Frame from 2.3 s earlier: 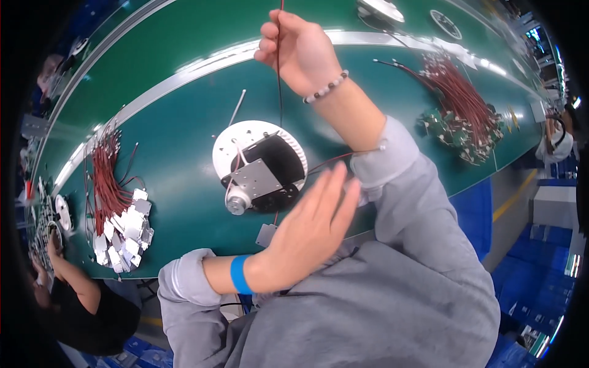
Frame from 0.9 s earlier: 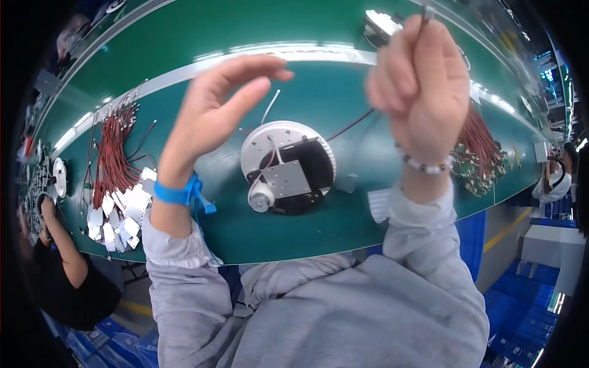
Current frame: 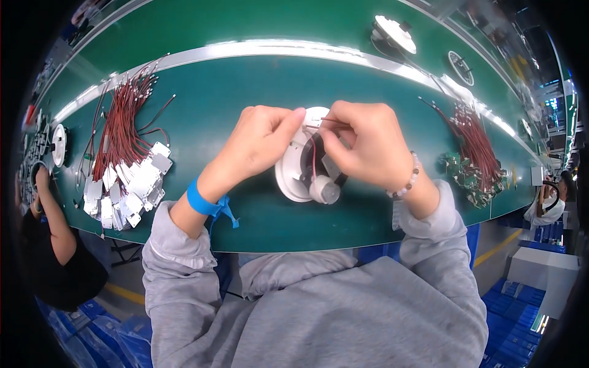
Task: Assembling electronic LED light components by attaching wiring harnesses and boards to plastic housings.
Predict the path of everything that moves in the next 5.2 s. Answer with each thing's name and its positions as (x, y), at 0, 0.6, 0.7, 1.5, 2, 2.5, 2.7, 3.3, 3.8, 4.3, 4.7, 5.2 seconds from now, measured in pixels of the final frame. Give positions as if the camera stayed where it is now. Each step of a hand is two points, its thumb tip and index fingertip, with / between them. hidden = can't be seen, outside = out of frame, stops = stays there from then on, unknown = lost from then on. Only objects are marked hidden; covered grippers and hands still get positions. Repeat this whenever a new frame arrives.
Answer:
white round housing with motor: (311, 156) (305, 163) (305, 162) (315, 151) (311, 155) (309, 156) (307, 158) (311, 154) (313, 152) (264, 147) (56, 121) (63, 150)
red wire with white LED board: (331, 121) (303, 130) (305, 129) (322, 128) (310, 132) (309, 131) (302, 131) (272, 108) (252, 120) hidden hidden hidden
red wire with green circuit board: (339, 129) (351, 147) (352, 149) (368, 174) (365, 175) (362, 175) (355, 165) (340, 142) (321, 120) hidden hidden hidden
left hand: (302, 112)/(290, 133) (297, 112)/(292, 133) (293, 111)/(293, 132) (287, 116)/(296, 119) (284, 126)/(294, 118) (286, 134)/(297, 124) (286, 135)/(297, 125) (227, 88)/(237, 87) (222, 65)/(215, 37) (250, 143)/(230, 138) (66, 132)/(62, 136) (89, 101)/(84, 102)
right hand: (334, 133)/(336, 128) (318, 132)/(323, 131) (315, 131)/(318, 130) (332, 109)/(331, 104) (319, 122)/(323, 120) (324, 128)/(315, 125) (312, 129)/(302, 121) (315, 112)/(304, 113) (332, 111)/(317, 111) (342, 122)/(328, 124) (312, 145)/(303, 138) outside

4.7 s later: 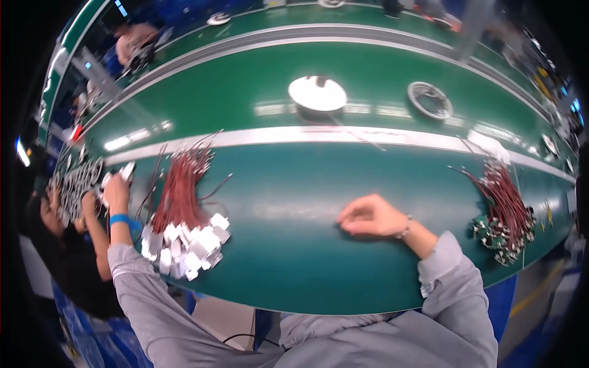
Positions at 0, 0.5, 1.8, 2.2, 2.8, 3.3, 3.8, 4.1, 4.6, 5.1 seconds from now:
white round housing with motor: (120, 178) (136, 205) stops
white round housing with motor: (318, 95) (318, 95) (289, 104) (296, 123) (358, 228) (357, 224) (354, 240) (362, 230) stops
left hand: (124, 178)/(120, 180) (148, 159)/(143, 158) (275, 108)/(268, 104) (301, 111)/(296, 112) (345, 216)/(343, 207) (336, 225)/(342, 211) (349, 230)/(355, 219) (344, 224)/(351, 214) (345, 224)/(351, 214) (346, 226)/(349, 220)
right hand: (348, 228)/(341, 221) outside unknown

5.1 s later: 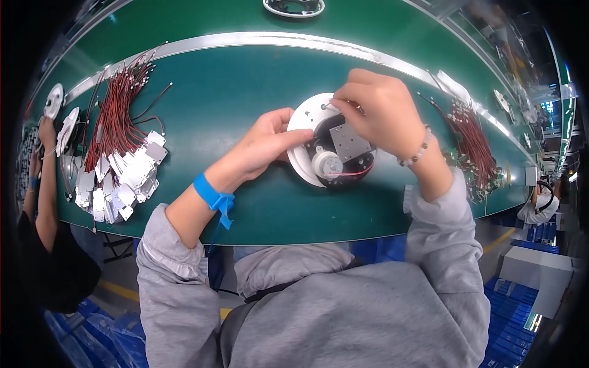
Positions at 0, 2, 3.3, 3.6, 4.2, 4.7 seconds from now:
white round housing with motor: (330, 141) (347, 139) (346, 121) stops
red wire with white LED board: hidden hidden (89, 159) (99, 153) (344, 170) (345, 66)
red wire with green circuit board: hidden hidden hidden (466, 150) (381, 181) (347, 187)
left hand: (313, 131)/(314, 126) (226, 66)/(218, 63) (46, 115)/(48, 105) (57, 93)/(61, 89) (346, 95)/(357, 112) (338, 74)/(352, 98)
right hand: (344, 101)/(345, 99) (352, 99)/(347, 109) (453, 135)/(459, 134) (461, 125)/(464, 127) (386, 217)/(396, 208) (352, 208)/(371, 154)

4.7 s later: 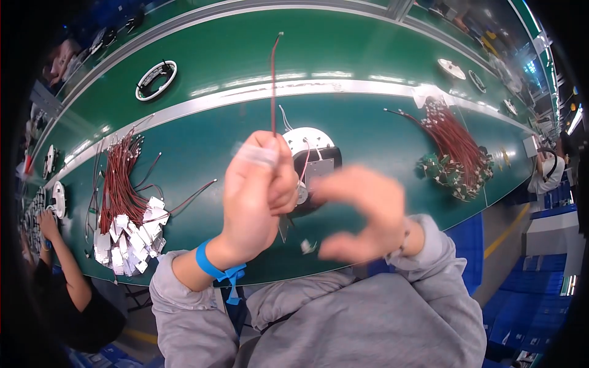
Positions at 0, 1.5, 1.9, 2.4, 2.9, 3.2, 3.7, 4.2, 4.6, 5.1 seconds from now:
white round housing with motor: (308, 166) (303, 171) (306, 171) (309, 174) (312, 173) (313, 173) (314, 176) (315, 175) (317, 178) (320, 179)
red wire with white LED board: (274, 129) (345, 128) (326, 124) (297, 129) (319, 138) (321, 139) (318, 144) (316, 142) (320, 145) (325, 148)
red wire with green circuit board: (296, 230) (365, 134) (372, 173) hidden hidden hidden hidden (360, 173) (361, 171) (363, 168)
left hand: (271, 138)/(287, 154) (291, 118)/(300, 135) (290, 125)/(289, 145) (297, 127)/(306, 133) (296, 133)/(302, 135) (297, 136)/(306, 135) (298, 140)/(307, 137) (299, 141)/(308, 137) (303, 146)/(312, 138) (296, 141)/(302, 139)
right hand: (312, 245)/(316, 197) (351, 134)/(354, 131) (334, 136)/(336, 133) (312, 134)/(318, 133) (332, 137)/(328, 134) (335, 141)/(335, 139) (332, 138)/(333, 135) (329, 139)/(331, 136) (328, 146)/(329, 145) (316, 131)/(313, 123)

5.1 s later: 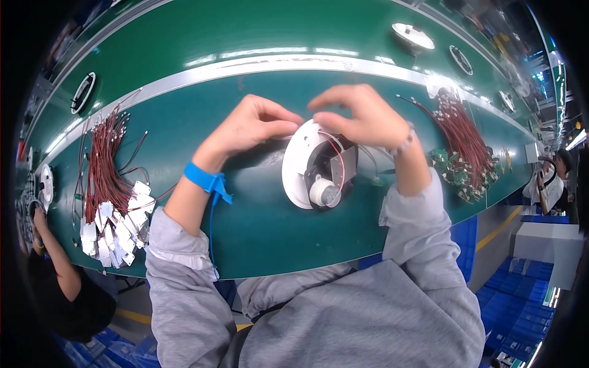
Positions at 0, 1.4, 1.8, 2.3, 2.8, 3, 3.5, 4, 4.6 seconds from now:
white round housing with motor: (319, 165) (78, 225) (58, 170) (64, 181) stops
white round housing with motor: (412, 38) (412, 38) (412, 38) (394, 24) (374, 18) (373, 13) (294, 144) (269, 171) (269, 171)
left hand: (297, 125)/(304, 122) (91, 223)/(83, 206) (54, 194)/(48, 193) (62, 234)/(59, 234) (138, 147)/(125, 113) (197, 135)/(201, 109) (239, 117)/(247, 99) (292, 119)/(297, 57) (163, 79)/(185, 56)
right hand: (322, 116)/(318, 106) (308, 131)/(308, 139) (311, 118)/(312, 116) (380, 44)/(376, 39) (356, 30)/(359, 25) (335, 29)/(334, 20) (299, 180)/(314, 124) (263, 138)/(255, 120) (244, 81)/(244, 77)

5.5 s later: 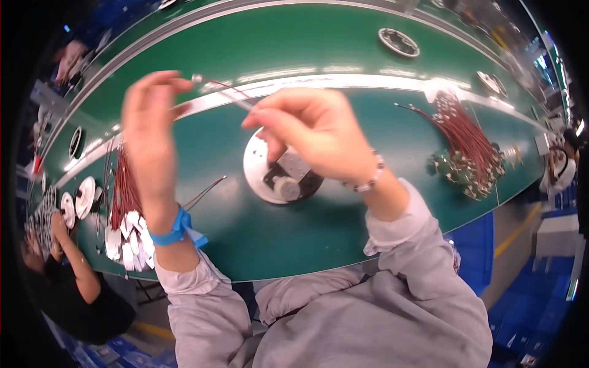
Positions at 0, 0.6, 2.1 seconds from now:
left hand: (171, 92)/(185, 82) (269, 153)/(268, 149) (293, 128)/(297, 131)
right hand: (261, 118)/(250, 128) (302, 127)/(303, 123) (297, 107)/(298, 101)

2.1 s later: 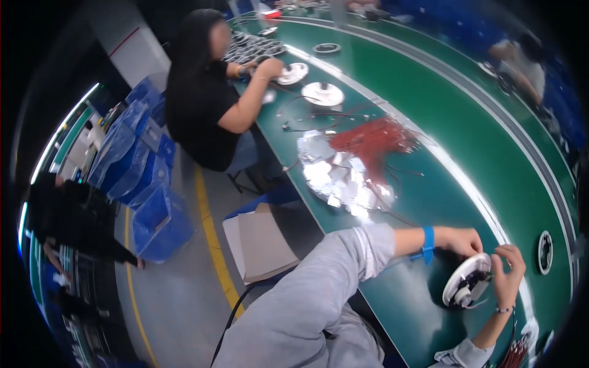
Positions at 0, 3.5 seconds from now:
white round housing with motor: (467, 282) (448, 305)
left hand: (481, 260)/(478, 264) (499, 287)/(490, 283)
right hand: (499, 257)/(500, 254) (521, 339)/(517, 343)

